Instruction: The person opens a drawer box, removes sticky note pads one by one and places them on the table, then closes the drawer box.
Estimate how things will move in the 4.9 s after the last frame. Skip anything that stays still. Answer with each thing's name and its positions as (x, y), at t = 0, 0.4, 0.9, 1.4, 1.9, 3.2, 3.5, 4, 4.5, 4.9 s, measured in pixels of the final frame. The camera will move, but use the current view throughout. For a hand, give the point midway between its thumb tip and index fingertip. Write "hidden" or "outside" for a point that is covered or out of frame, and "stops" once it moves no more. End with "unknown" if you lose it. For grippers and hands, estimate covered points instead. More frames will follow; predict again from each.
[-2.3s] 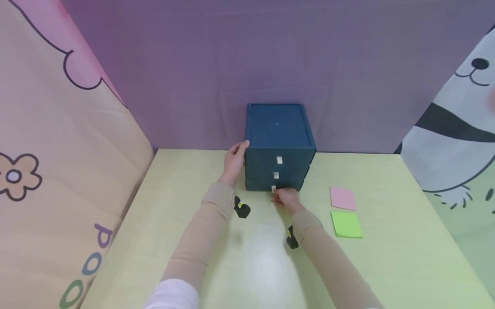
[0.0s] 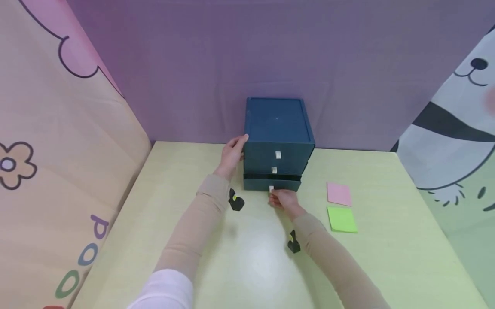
right hand: (272, 192) (273, 193) (273, 193) (273, 195) (273, 197) (274, 202) (274, 203) (274, 206) stops

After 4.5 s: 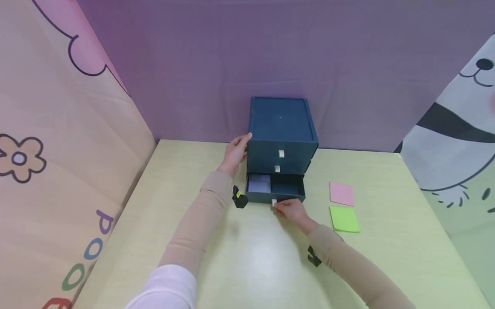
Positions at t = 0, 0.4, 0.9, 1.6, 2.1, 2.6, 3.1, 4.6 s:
dark blue drawer with white pull tab: (275, 189) (275, 190) (276, 191) (275, 193) (276, 195) (276, 197) (277, 198) (276, 202)
right hand: (276, 206) (276, 208) (276, 210) (276, 215) (277, 219) (278, 221) (278, 225) (276, 232)

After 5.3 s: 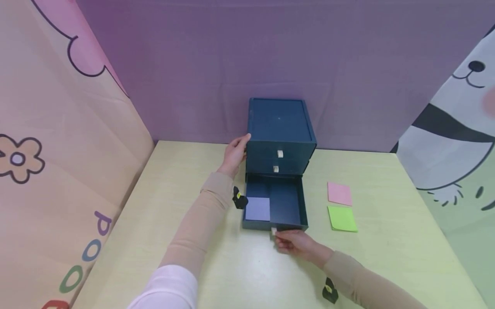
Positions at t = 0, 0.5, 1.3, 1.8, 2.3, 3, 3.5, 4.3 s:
lavender sticky note pad: (258, 209) (258, 209) (258, 209) (258, 209) (258, 209) (266, 207) (267, 208) (272, 202)
right hand: (275, 235) (271, 251) (262, 190) (259, 200) (264, 203) (266, 205) (265, 202) (270, 191)

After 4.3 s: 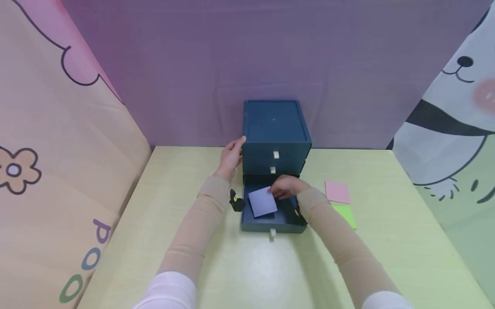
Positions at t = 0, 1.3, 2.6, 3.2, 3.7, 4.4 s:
lavender sticky note pad: (262, 202) (270, 194) (310, 201) (331, 222) (342, 241) (344, 243)
right hand: (267, 193) (279, 186) (322, 196) (340, 217) (353, 233) (357, 238)

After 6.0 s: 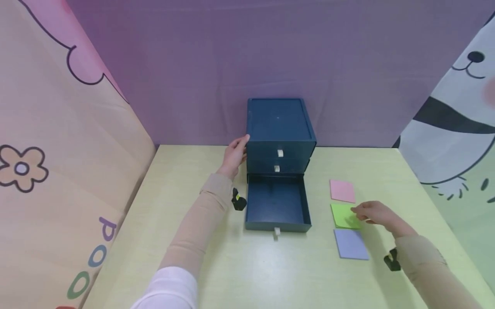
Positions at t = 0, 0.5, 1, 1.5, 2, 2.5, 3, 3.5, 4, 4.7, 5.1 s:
right hand: (354, 213) (331, 198) (303, 207) (282, 235) (282, 248) (279, 239) (278, 236) (276, 233) (277, 230) (278, 225) (277, 222)

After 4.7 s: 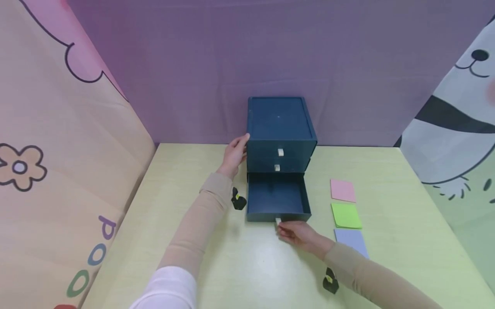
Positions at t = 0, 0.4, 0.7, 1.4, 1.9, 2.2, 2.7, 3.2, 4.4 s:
dark blue drawer with white pull tab: (278, 198) (277, 196) (278, 196) (277, 193) (277, 192) (277, 190) (277, 188) (277, 188) (276, 183)
right hand: (278, 225) (277, 221) (277, 219) (278, 215) (277, 210) (279, 205) (279, 202) (278, 200) (277, 191)

